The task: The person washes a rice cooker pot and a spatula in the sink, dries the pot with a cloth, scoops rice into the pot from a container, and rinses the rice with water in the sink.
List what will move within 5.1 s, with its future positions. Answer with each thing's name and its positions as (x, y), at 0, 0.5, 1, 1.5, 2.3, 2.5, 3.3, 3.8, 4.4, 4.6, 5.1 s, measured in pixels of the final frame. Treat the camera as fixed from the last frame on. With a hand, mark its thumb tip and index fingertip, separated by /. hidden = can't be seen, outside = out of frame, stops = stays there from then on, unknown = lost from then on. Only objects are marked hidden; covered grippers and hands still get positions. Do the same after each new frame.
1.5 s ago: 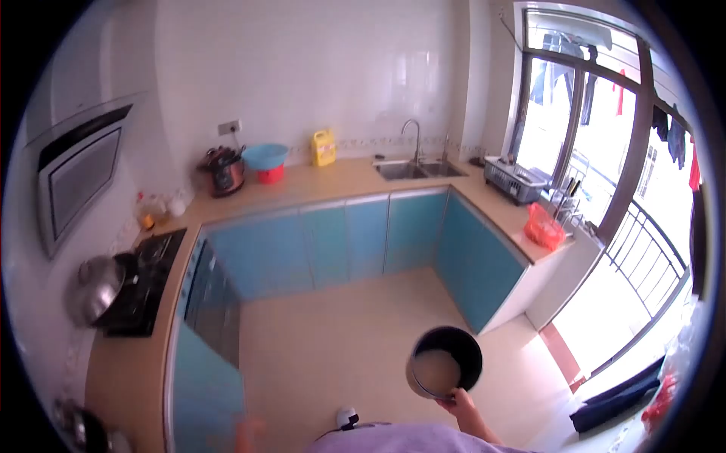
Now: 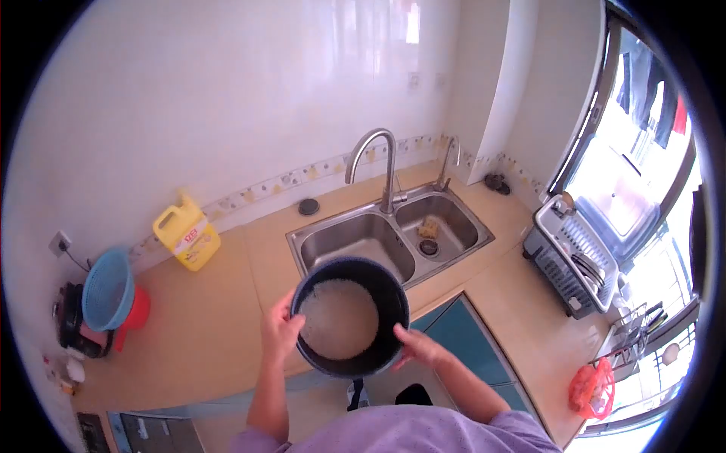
black rice cooker pot: (348, 317) (335, 221) (350, 211) (342, 226) (362, 226) (353, 238) (359, 237) (344, 216) (353, 212) (362, 221) (340, 221)
left hand: (300, 319)/(298, 289) (304, 234)/(293, 215) (325, 223)/(313, 206) (312, 236)/(302, 217) (333, 228)/(322, 223) (322, 233)/(312, 227) (327, 233)/(317, 229) (317, 217)/(303, 208) (320, 233)/(310, 231) (331, 238)/(323, 232) (310, 228)/(299, 210)
right hand: (399, 326)/(385, 336) (407, 184)/(414, 185) (396, 178)/(399, 183) (386, 213)/(381, 219) (396, 225)/(396, 226) (389, 232)/(387, 233) (393, 231)/(390, 231) (378, 219)/(374, 211) (384, 191)/(378, 184) (391, 199)/(390, 199) (374, 225)/(370, 217)

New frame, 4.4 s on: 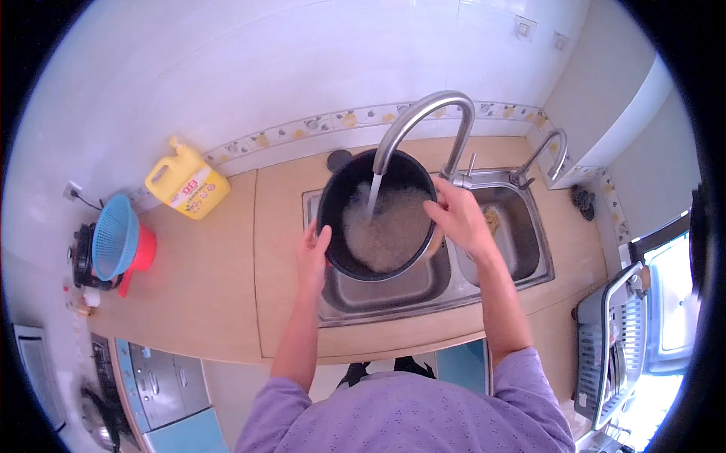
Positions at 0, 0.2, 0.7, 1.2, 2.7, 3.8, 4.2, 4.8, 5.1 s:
black rice cooker pot: (378, 215) (389, 232) (357, 222) (388, 224) (368, 220) (264, 262) (273, 267) (283, 260) (291, 261)
round sink drain stopper: (338, 160) (338, 160) (338, 160) (338, 160) (338, 160) (345, 212) (380, 255) stops
left hand: (328, 229)/(320, 217) (339, 243)/(334, 225) (309, 230)/(301, 197) (341, 230)/(332, 208) (324, 222)/(321, 190) (216, 274)/(208, 240) (224, 278)/(216, 244) (235, 269)/(227, 237) (246, 271)/(237, 238)
right hand: (431, 205)/(428, 186) (440, 215)/(439, 211) (407, 236)/(406, 218) (442, 220)/(434, 200) (469, 148)/(467, 147) (354, 219)/(349, 205) (384, 269)/(381, 263) (383, 263)/(382, 258) (382, 261)/(381, 258)

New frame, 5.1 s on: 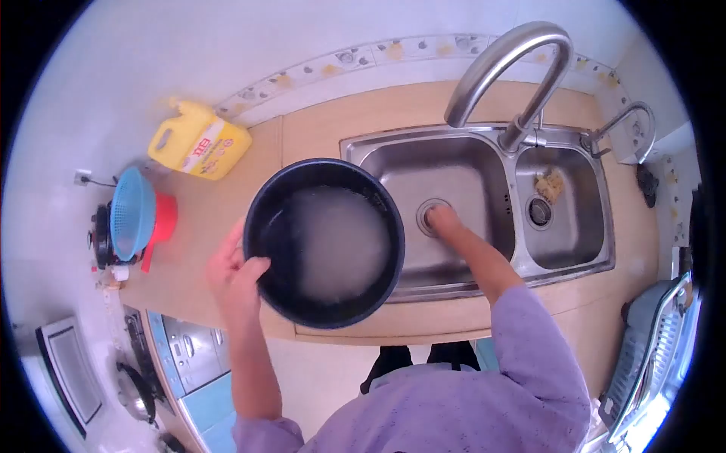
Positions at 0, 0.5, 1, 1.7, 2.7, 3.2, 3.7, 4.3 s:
black rice cooker pot: (323, 243) (363, 251) (384, 252) (381, 264) (394, 271) (382, 256) (383, 255) (353, 213)
round sink drain stopper: (432, 216) (444, 225) (444, 225) (444, 225) (444, 225) hidden hidden hidden
left hand: (263, 263)/(248, 216) (299, 256)/(290, 204) (326, 257)/(322, 203) (332, 279)/(328, 224) (346, 283)/(346, 224) (352, 284)/(353, 226) (354, 285)/(361, 223) (286, 235)/(270, 184)
right hand: (434, 221)/(433, 218) (421, 308)/(404, 318) (415, 303)/(405, 318) (407, 313)/(399, 327) unknown

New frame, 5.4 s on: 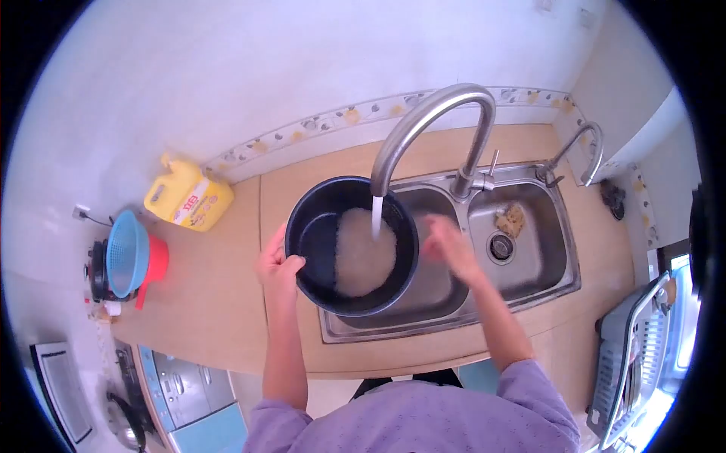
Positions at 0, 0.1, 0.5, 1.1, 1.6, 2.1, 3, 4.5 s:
black rice cooker pot: (352, 246) (351, 239) (375, 268) (371, 255) (411, 239) (400, 271) (372, 241) (351, 306)
left hand: (301, 261)/(290, 222) (301, 255)/(289, 217) (328, 267)/(318, 242) (319, 253)/(311, 232) (332, 227)/(354, 225) (350, 257)/(350, 238) (322, 242)/(319, 203) (299, 309)/(294, 266)
right hand: (443, 219)/(435, 215) (421, 228)/(418, 219) (439, 261)/(437, 248) (436, 254)/(433, 240) (461, 239)/(464, 206) (462, 261)/(462, 242) (508, 179)/(513, 171) (390, 348)/(379, 364)

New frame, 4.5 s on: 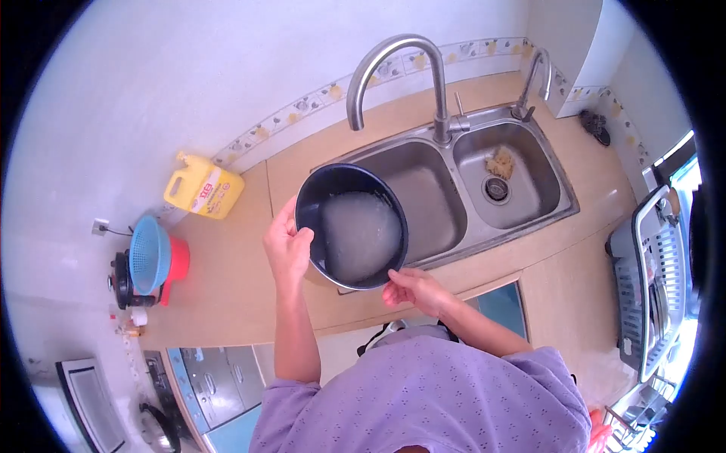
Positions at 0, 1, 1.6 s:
right hand: (395, 268)/(388, 287) (377, 270)/(373, 287) (377, 275)/(372, 292)

